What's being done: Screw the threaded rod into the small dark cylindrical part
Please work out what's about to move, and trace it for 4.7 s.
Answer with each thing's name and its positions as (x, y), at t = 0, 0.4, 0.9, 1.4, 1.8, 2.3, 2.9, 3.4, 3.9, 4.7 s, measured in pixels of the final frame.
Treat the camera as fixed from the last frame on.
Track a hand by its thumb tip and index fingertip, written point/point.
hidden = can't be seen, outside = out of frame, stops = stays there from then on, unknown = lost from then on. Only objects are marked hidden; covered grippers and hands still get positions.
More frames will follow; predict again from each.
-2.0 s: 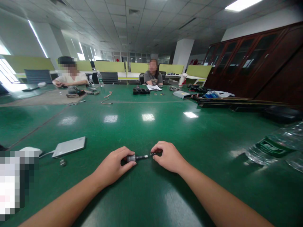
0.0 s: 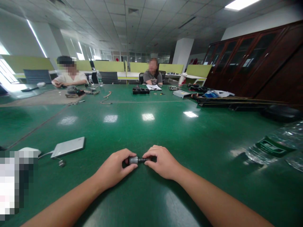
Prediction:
small dark cylindrical part with coil spring: (150, 159) (151, 158) (152, 157) (152, 157) (159, 150) (149, 159) (147, 161) (148, 161) (149, 161) (154, 156)
right hand: (145, 163)/(142, 161) (147, 162)/(143, 161) (148, 161)/(145, 159) (149, 161)/(146, 159) (157, 153)/(153, 152) (143, 164)/(140, 161) (141, 165)/(138, 163) (142, 165)/(138, 163) (143, 166)/(139, 163) (150, 159)/(147, 158)

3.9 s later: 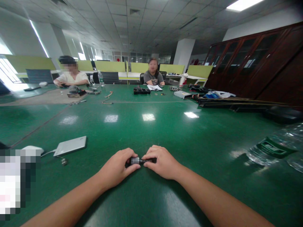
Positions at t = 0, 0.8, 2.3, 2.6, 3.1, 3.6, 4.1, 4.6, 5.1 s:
small dark cylindrical part with coil spring: (150, 160) (155, 156) (149, 161) (149, 161) (150, 160) (150, 161) (150, 159) (152, 158) (157, 152)
right hand: (144, 165)/(141, 162) (151, 159)/(148, 158) (143, 164)/(139, 161) (144, 164)/(140, 161) (145, 164)/(142, 162) (145, 165)/(143, 162) (146, 163)/(144, 162) (148, 160)/(145, 159) (154, 155)/(151, 153)

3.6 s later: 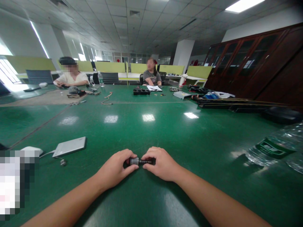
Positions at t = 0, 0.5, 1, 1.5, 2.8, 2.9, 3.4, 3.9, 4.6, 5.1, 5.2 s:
small dark cylindrical part with coil spring: (149, 161) (149, 160) (151, 158) (156, 153) (147, 161) (147, 161) (148, 161) (150, 160) (151, 159) (156, 155) (156, 155)
right hand: (144, 166)/(142, 163) (145, 164)/(142, 162) (147, 161)/(144, 159) (152, 156)/(150, 154) (142, 165)/(138, 163) (142, 165)/(138, 162) (144, 165)/(140, 163) (146, 165)/(142, 162) (147, 164)/(145, 161) (152, 158)/(150, 156) (152, 160)/(149, 157)

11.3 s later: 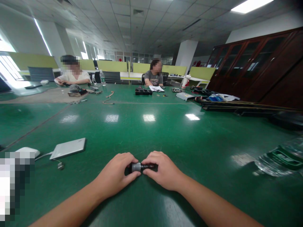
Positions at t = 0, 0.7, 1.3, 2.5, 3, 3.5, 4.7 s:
small dark cylindrical part with coil spring: (151, 166) (151, 167) (152, 168) (158, 160) (152, 165) stops
left hand: (137, 173)/(138, 166) (138, 174)/(138, 167) (138, 174)/(138, 167) (135, 167)/(134, 163) (138, 171)/(141, 161) (138, 175)/(137, 168) (139, 174)/(138, 168)
right hand: (144, 171)/(141, 167) (145, 172)/(142, 169) (146, 172)/(143, 169) (155, 162)/(152, 161) (146, 170)/(143, 165) (145, 171)/(142, 167) (145, 172)/(143, 170)

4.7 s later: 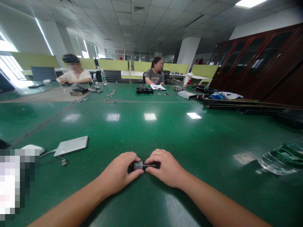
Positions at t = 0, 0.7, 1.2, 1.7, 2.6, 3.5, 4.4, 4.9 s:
silver and black cylinder with rod: (138, 165) (136, 162) (132, 159) (138, 165) (138, 167) (136, 164) (135, 162) (137, 166)
small dark cylindrical part with coil spring: (153, 165) (155, 162) (158, 157) (153, 163) (153, 165) (154, 163) (155, 162) (153, 166)
left hand: (141, 171)/(140, 165) (140, 168)/(139, 163) (136, 164)/(135, 160) (141, 173)/(140, 166) (140, 172)/(140, 166) (138, 169)/(138, 164) (139, 167)/(138, 163) (140, 171)/(141, 165)
right hand: (147, 170)/(145, 167) (150, 166)/(147, 164) (154, 160)/(151, 157) (148, 167)/(143, 163) (147, 170)/(145, 167) (149, 168)/(148, 165) (151, 166)/(147, 163) (147, 170)/(144, 167)

